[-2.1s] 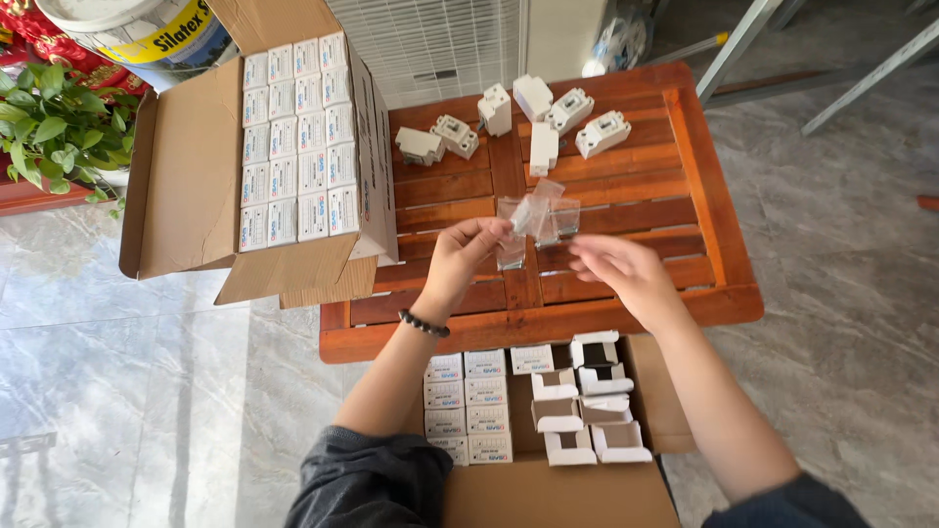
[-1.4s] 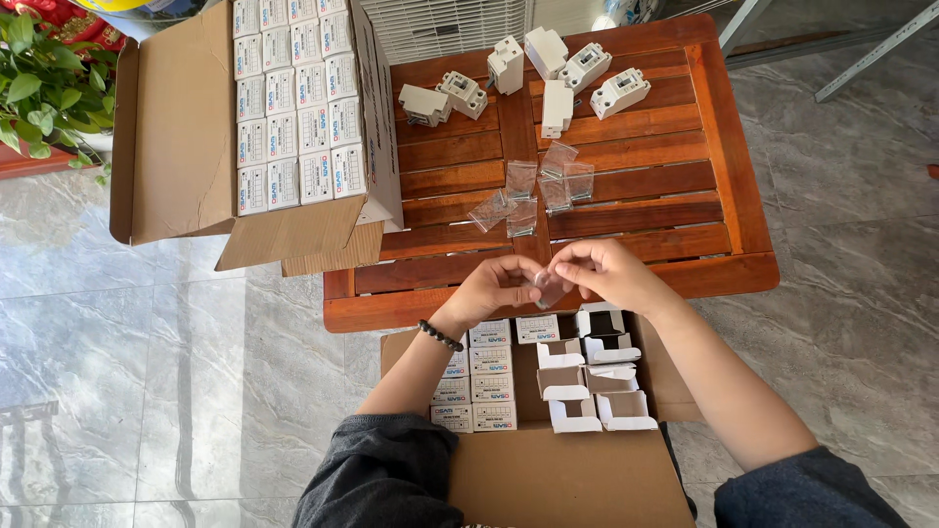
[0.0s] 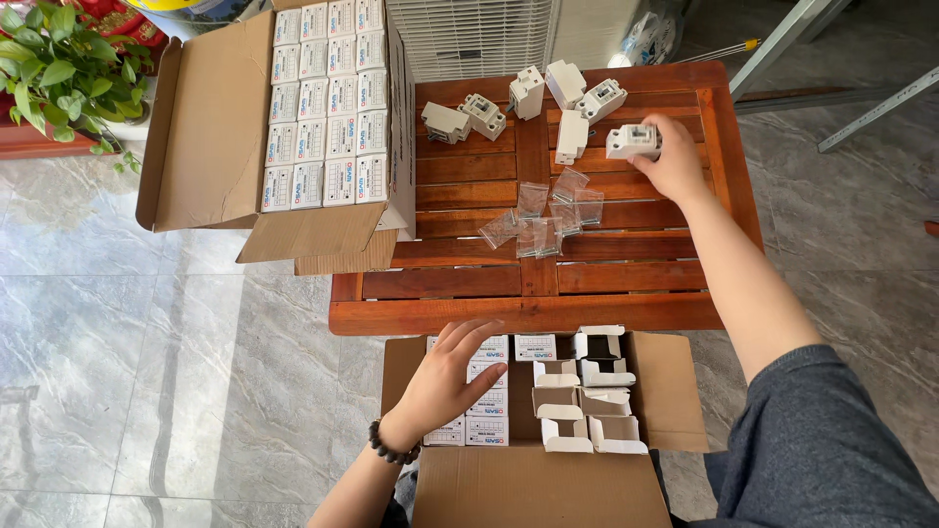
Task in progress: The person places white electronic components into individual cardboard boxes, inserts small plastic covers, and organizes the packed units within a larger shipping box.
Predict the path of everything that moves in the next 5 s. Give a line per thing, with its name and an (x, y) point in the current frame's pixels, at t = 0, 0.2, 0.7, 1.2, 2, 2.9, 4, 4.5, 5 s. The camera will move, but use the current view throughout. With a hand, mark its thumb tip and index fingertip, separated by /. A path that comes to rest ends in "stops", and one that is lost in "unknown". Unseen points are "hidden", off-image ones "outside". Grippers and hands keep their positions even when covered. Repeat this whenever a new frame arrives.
white circuit breaker: (634, 142) (637, 147) (576, 229) (584, 268) (591, 264) (584, 269) (587, 277) (574, 287) (584, 301)
left hand: (500, 367)/(502, 329) (494, 354)/(497, 323) (546, 264)/(531, 189) (556, 304)/(534, 237) (556, 293)/(544, 230) (540, 292)/(528, 236) (541, 297)/(524, 235) (530, 284)/(523, 267) (531, 288)/(534, 258)
right hand: (631, 159)/(642, 121) (627, 166)/(650, 134) (562, 258)/(586, 174) (582, 291)/(601, 219) (601, 293)/(631, 237) (609, 281)/(626, 219) (619, 297)/(634, 234) (603, 301)/(627, 252) (603, 321)/(637, 268)

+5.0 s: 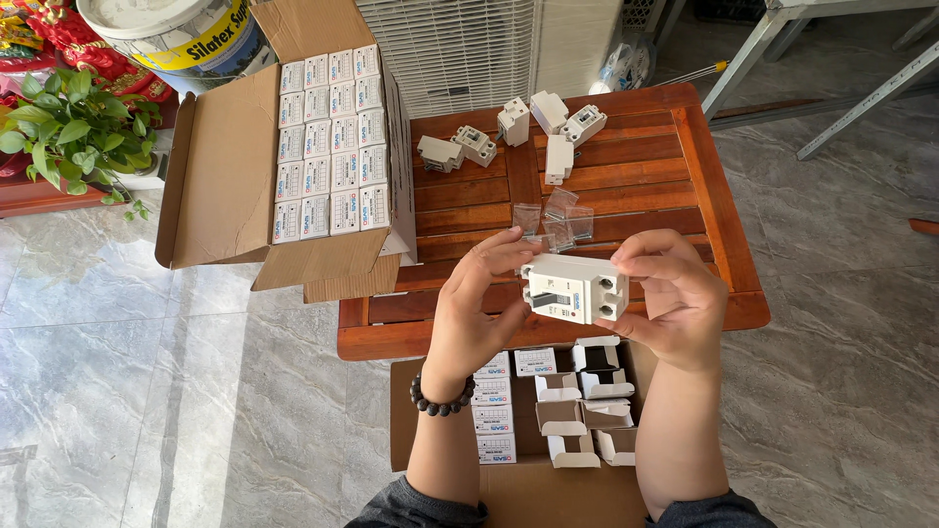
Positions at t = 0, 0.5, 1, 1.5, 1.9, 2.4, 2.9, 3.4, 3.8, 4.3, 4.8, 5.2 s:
white circuit breaker: (574, 289) (562, 299) (550, 299) (554, 280) (573, 278) (567, 270) (542, 263) (521, 274) (526, 277) (532, 277) (532, 277) (525, 281)
small white cardboard box: (596, 355) (596, 355) (596, 355) (596, 355) (596, 355) (596, 355) (596, 355) (596, 355) (596, 355) (594, 344) (578, 261) (580, 264)
left hand: (529, 291)/(529, 260) (547, 297)/(546, 259) (540, 335)/(519, 292) (546, 314)/(518, 267) (537, 315)/(511, 252) (539, 300)/(509, 244) (521, 285)/(518, 241) (503, 291)/(501, 265) (537, 306)/(532, 275) (578, 319)/(576, 313) (555, 251)/(561, 238) (520, 302)/(509, 248)
right hand: (598, 317)/(624, 266) (557, 338)/(593, 271) (565, 310)/(571, 258) (566, 292)/(573, 240) (611, 305)/(615, 242) (606, 270)/(609, 230) (573, 283)/(568, 237) (543, 288)/(540, 259) (571, 272)/(577, 233) (583, 306)/(574, 260) (595, 262)/(585, 224) (627, 256)/(631, 241)

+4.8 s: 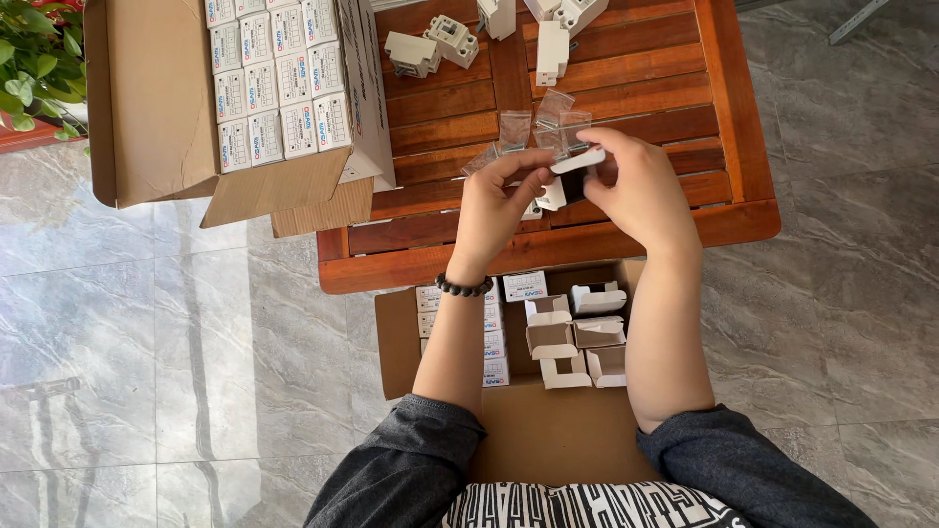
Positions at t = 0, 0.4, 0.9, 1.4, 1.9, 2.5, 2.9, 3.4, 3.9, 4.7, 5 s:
white circuit breaker: (525, 204) (512, 206) (507, 210) (492, 174) (538, 170) (523, 193) (553, 189) (516, 186) (519, 183) (529, 183) (530, 191)
small white cardboard box: (569, 180) (572, 185) (575, 188) (546, 197) (544, 213) (544, 216) (541, 213) (536, 209) (539, 206) (546, 194) (539, 198)
left hand: (543, 170)/(551, 154) (508, 229)/(495, 170) (499, 229)/(497, 195) (473, 180)/(476, 155) (504, 164)/(532, 154) (532, 196)/(525, 159) (531, 168)/(549, 147) (531, 198)/(513, 155) (537, 200)/(513, 171) (545, 201)/(522, 185) (543, 205)/(535, 187)
right hand: (590, 181)/(580, 136) (627, 172)/(632, 154) (619, 172)/(618, 166) (583, 172)/(564, 157) (572, 186)/(557, 178) (553, 202)/(538, 191) (555, 199)/(544, 194) (561, 204)/(535, 187) (564, 203)/(540, 181) (584, 182)/(540, 160) (575, 183)/(534, 151)

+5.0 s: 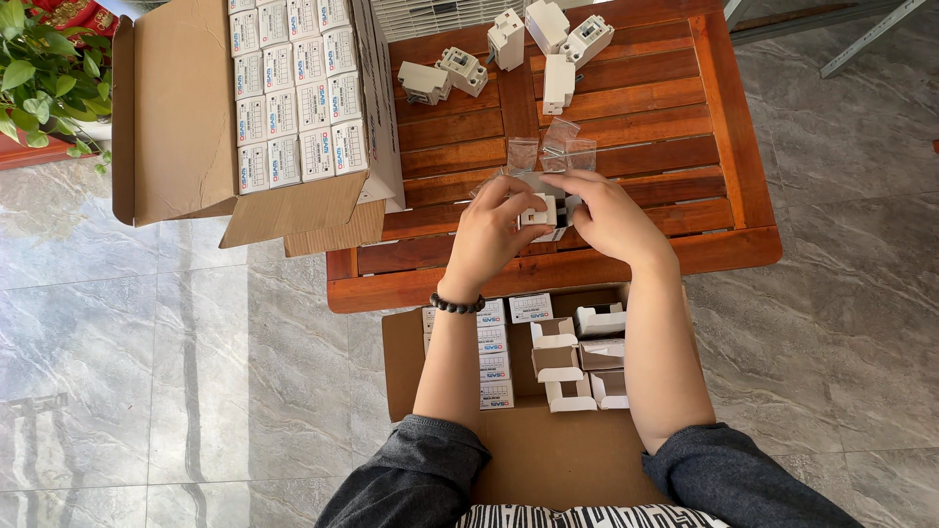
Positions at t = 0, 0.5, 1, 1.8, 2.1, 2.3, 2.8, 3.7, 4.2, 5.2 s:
white circuit breaker: (538, 214) (538, 220) (572, 205) (578, 203) hidden hidden hidden hidden hidden hidden
small white cardboard box: (547, 221) (544, 224) (577, 207) (586, 194) stops
small clear plastic bag of screws: hidden hidden (495, 191) (528, 237) (554, 219) (557, 210) (579, 217) (577, 210) (563, 209) (553, 220)
left hand: (549, 227)/(542, 210) (519, 199)/(515, 189) (505, 226)/(501, 213) (528, 239)/(541, 202) (539, 230)/(536, 207) (548, 228)/(535, 203) (552, 230)/(552, 218) (560, 239)/(563, 232) (556, 228)/(545, 232) (529, 234)/(542, 239)
right hand: (581, 206)/(541, 175) (579, 212)/(555, 187) (615, 198)/(598, 176) (527, 252)/(523, 254) (562, 225)/(554, 245) (566, 214)/(537, 214) (584, 202)/(573, 205) (579, 196)/(569, 209) (560, 216)/(558, 210) (564, 224)/(555, 199)

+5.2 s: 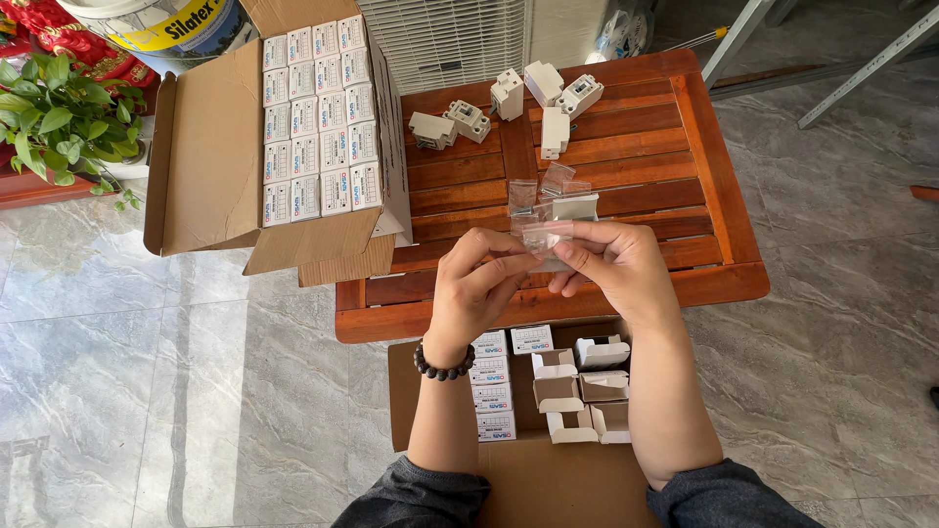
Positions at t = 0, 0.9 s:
left hand: (525, 258)/(536, 262) (531, 244)/(530, 241)
right hand: (557, 250)/(549, 228) (561, 238)/(561, 200)

